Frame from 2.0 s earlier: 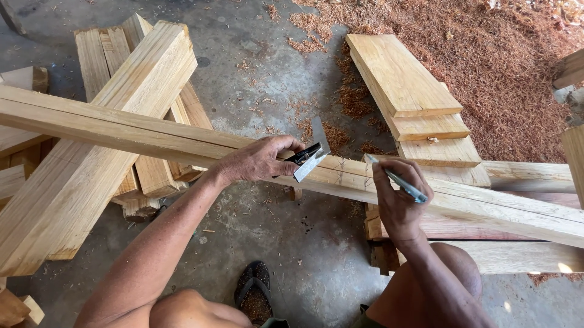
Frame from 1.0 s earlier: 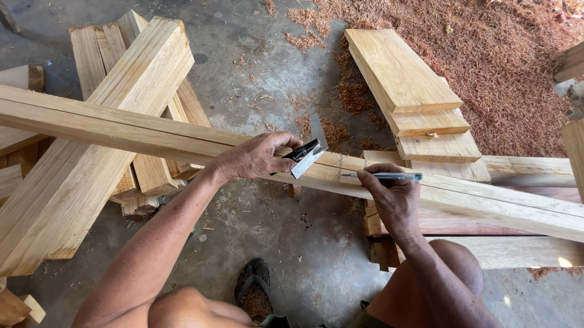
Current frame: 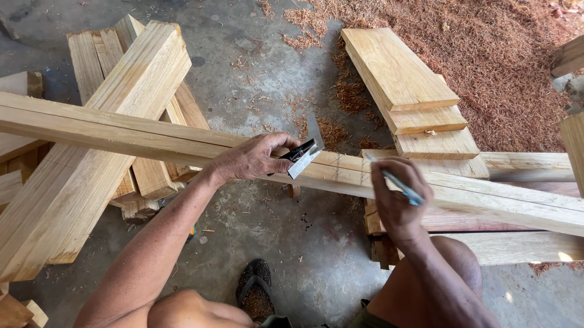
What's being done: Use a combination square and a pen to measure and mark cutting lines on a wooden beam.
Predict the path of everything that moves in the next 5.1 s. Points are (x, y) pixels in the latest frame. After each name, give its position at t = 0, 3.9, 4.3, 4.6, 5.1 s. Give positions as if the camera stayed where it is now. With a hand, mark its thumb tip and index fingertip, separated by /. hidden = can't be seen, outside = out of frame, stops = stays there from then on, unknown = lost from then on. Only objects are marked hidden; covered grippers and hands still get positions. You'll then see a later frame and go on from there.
combination square with black head: (306, 149) (360, 102) (370, 99) (373, 100) (369, 105)
light blue pen: (399, 184) hidden hidden (366, 275) (370, 269)
left hand: (294, 170)/(301, 151) (347, 147)/(342, 113) (357, 143)/(349, 110) (360, 147)/(354, 113) (353, 153)/(349, 120)

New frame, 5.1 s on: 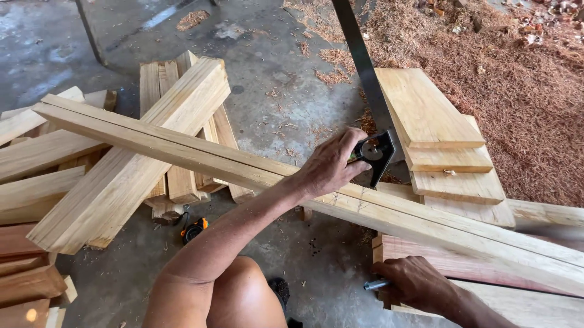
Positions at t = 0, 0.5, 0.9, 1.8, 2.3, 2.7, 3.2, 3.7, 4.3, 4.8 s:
right hand: (380, 294)/(374, 281) (378, 295)/(375, 275) (376, 292)/(378, 281) (379, 286)/(383, 279) (381, 284)/(381, 274) (382, 283)/(385, 276) (379, 282)/(380, 272) (382, 283)/(382, 274) stops

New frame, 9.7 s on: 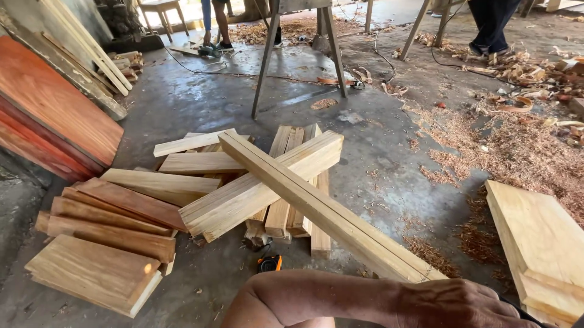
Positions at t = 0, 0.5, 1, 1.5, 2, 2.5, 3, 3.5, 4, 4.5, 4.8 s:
combination square with black head: hidden outside outside (439, 302) (374, 208) (375, 217) (381, 221) (380, 224) stops
light blue pen: hidden hidden outside outside outside outside (517, 321) (519, 318) (521, 319) stops

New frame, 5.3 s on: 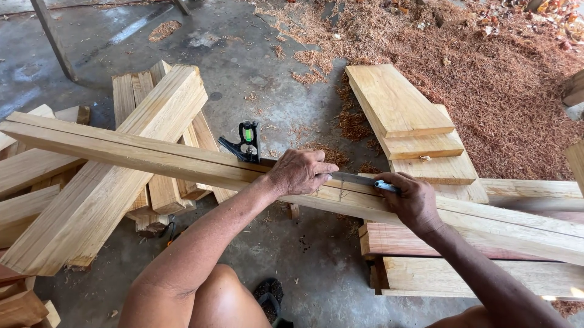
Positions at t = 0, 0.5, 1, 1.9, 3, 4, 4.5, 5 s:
light blue pen: (387, 186) (388, 186) (445, 177) (411, 191) (410, 191) stops
right hand: (380, 192)/(378, 177) (380, 191)/(378, 177) (436, 165)/(416, 170) (385, 193)/(389, 190) (385, 194)/(388, 191) (380, 193)/(384, 190) stops

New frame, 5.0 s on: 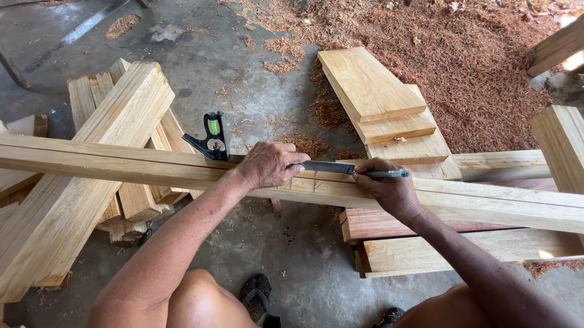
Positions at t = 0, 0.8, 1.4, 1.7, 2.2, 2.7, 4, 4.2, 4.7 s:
combination square with black head: (229, 156) (233, 155) (234, 158) (235, 157) (234, 158) (227, 166) (314, 192) (316, 190) (316, 187)
light blue pen: (381, 174) (372, 173) (360, 173) (360, 174) (360, 175) (397, 162) (341, 209) stops
left hand: (302, 168)/(306, 160) (304, 169)/(310, 162) (305, 169)/(310, 163) (304, 169)/(311, 163) (305, 169)/(311, 163) (304, 142)/(304, 143) (282, 221)/(313, 190) (283, 213)/(313, 188) (285, 210)/(310, 187)
right hand: (356, 179)/(360, 175) (344, 175)/(348, 171) (335, 178)/(338, 173) (335, 178)/(338, 173) (335, 178)/(338, 173) (373, 165)/(361, 172) (324, 203)/(318, 197) stops

